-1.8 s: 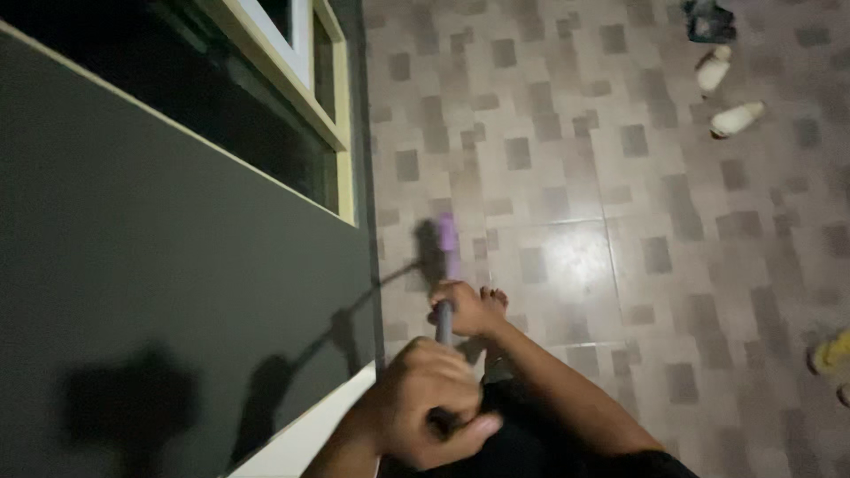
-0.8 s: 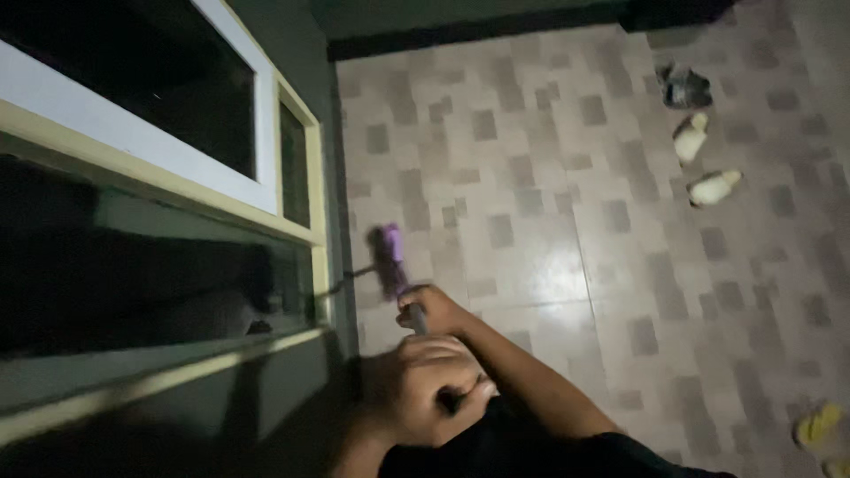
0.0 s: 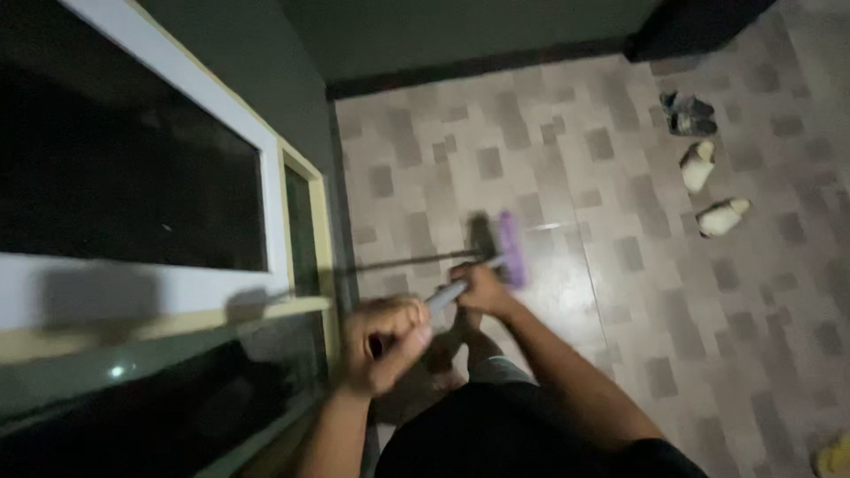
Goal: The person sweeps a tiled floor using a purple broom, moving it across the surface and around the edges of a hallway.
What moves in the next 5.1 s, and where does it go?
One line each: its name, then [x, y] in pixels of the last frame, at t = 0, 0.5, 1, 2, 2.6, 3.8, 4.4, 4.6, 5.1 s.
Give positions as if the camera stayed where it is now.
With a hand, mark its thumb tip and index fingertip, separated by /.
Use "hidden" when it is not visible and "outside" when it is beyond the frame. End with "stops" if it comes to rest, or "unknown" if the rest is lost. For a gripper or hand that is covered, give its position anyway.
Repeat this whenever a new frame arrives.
purple broom with gray handle: [487, 266] [489, 200] [534, 162] [504, 21] [600, 3] outside [741, 132] outside [773, 140]
left hand: [426, 326]/[397, 344] [474, 199]/[454, 215] [488, 162]/[471, 169] outside outside outside outside/[838, 59] outside outside
right hand: [451, 295]/[457, 288] [457, 253]/[449, 239] [499, 211]/[501, 201] [480, 106]/[486, 103] [542, 83]/[545, 84] [763, 73]/[764, 91] [725, 145]/[713, 155] [818, 80]/[812, 94] [694, 178]/[693, 188]

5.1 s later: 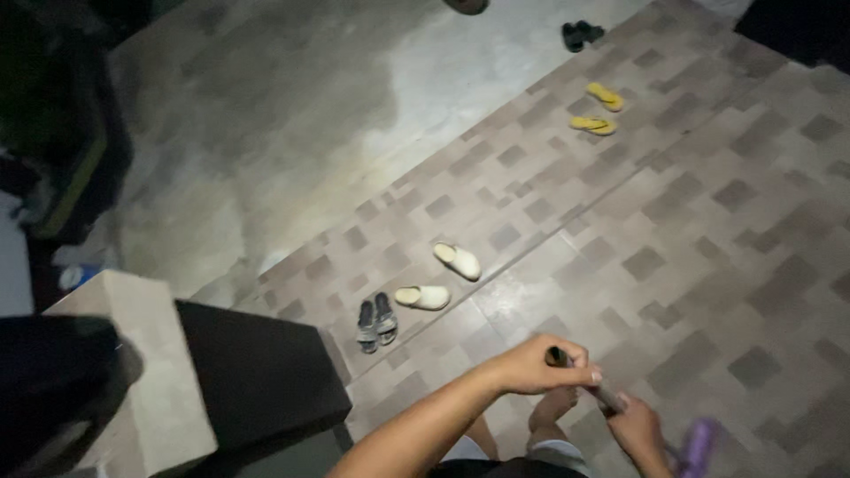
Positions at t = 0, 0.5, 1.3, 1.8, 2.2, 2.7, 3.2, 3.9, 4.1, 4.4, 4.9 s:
purple broom with gray handle: [616, 404] [703, 305] [845, 358] outside outside outside outside outside outside outside outside
left hand: [595, 382]/[574, 388] [765, 396]/[752, 388] [839, 350]/[813, 330] outside outside outside outside outside outside outside outside
right hand: [604, 405]/[606, 395] [637, 347]/[632, 325] [731, 360]/[742, 354] [733, 203]/[738, 205] [849, 292]/outside outside outside outside outside outside outside

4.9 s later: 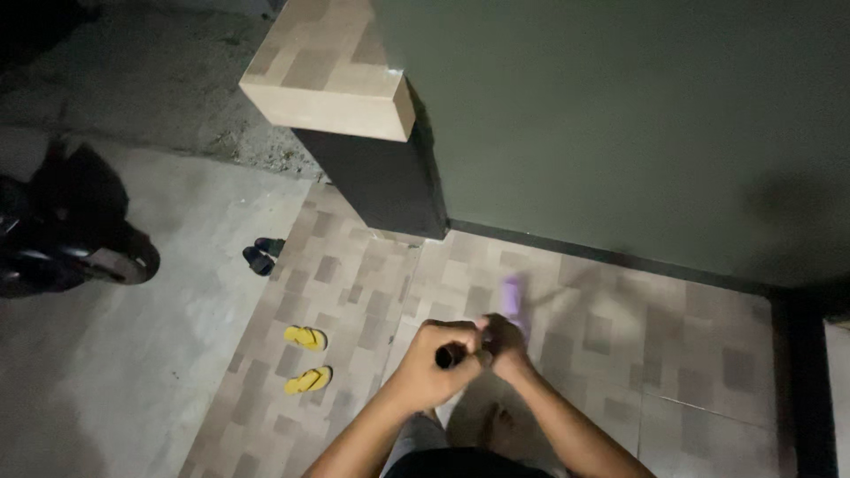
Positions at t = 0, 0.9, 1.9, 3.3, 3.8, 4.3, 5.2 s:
purple broom with gray handle: [510, 313] [479, 207] outside outside outside outside outside
left hand: [480, 362]/[467, 365] [512, 259]/[492, 252] [750, 362]/[735, 337] outside outside outside outside
right hand: [476, 341]/[483, 337] [472, 250]/[471, 246] [645, 420]/[642, 427] [797, 371]/[802, 381] [824, 420]/[832, 432] outside outside

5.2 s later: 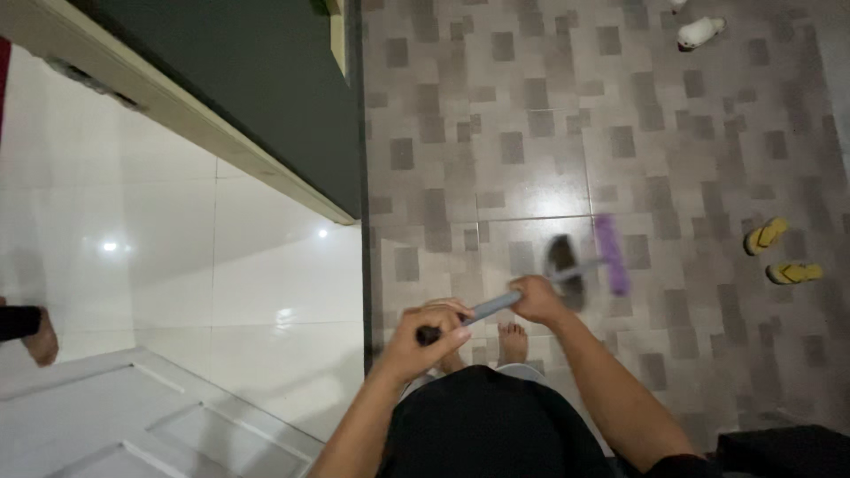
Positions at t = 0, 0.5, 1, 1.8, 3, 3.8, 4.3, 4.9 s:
purple broom with gray handle: [558, 278] [398, 265] [546, 245] [607, 180] [573, 72] outside outside outside
left hand: [467, 332]/[442, 344] [483, 309]/[463, 317] [462, 266]/[442, 283] [576, 174]/[557, 187] [474, 45]/[469, 55] outside outside outside
right hand: [509, 303]/[512, 298] [423, 282]/[422, 282] [496, 272]/[503, 263] [547, 217]/[546, 209] [517, 124]/[522, 124] [457, 31]/[450, 24] outside outside

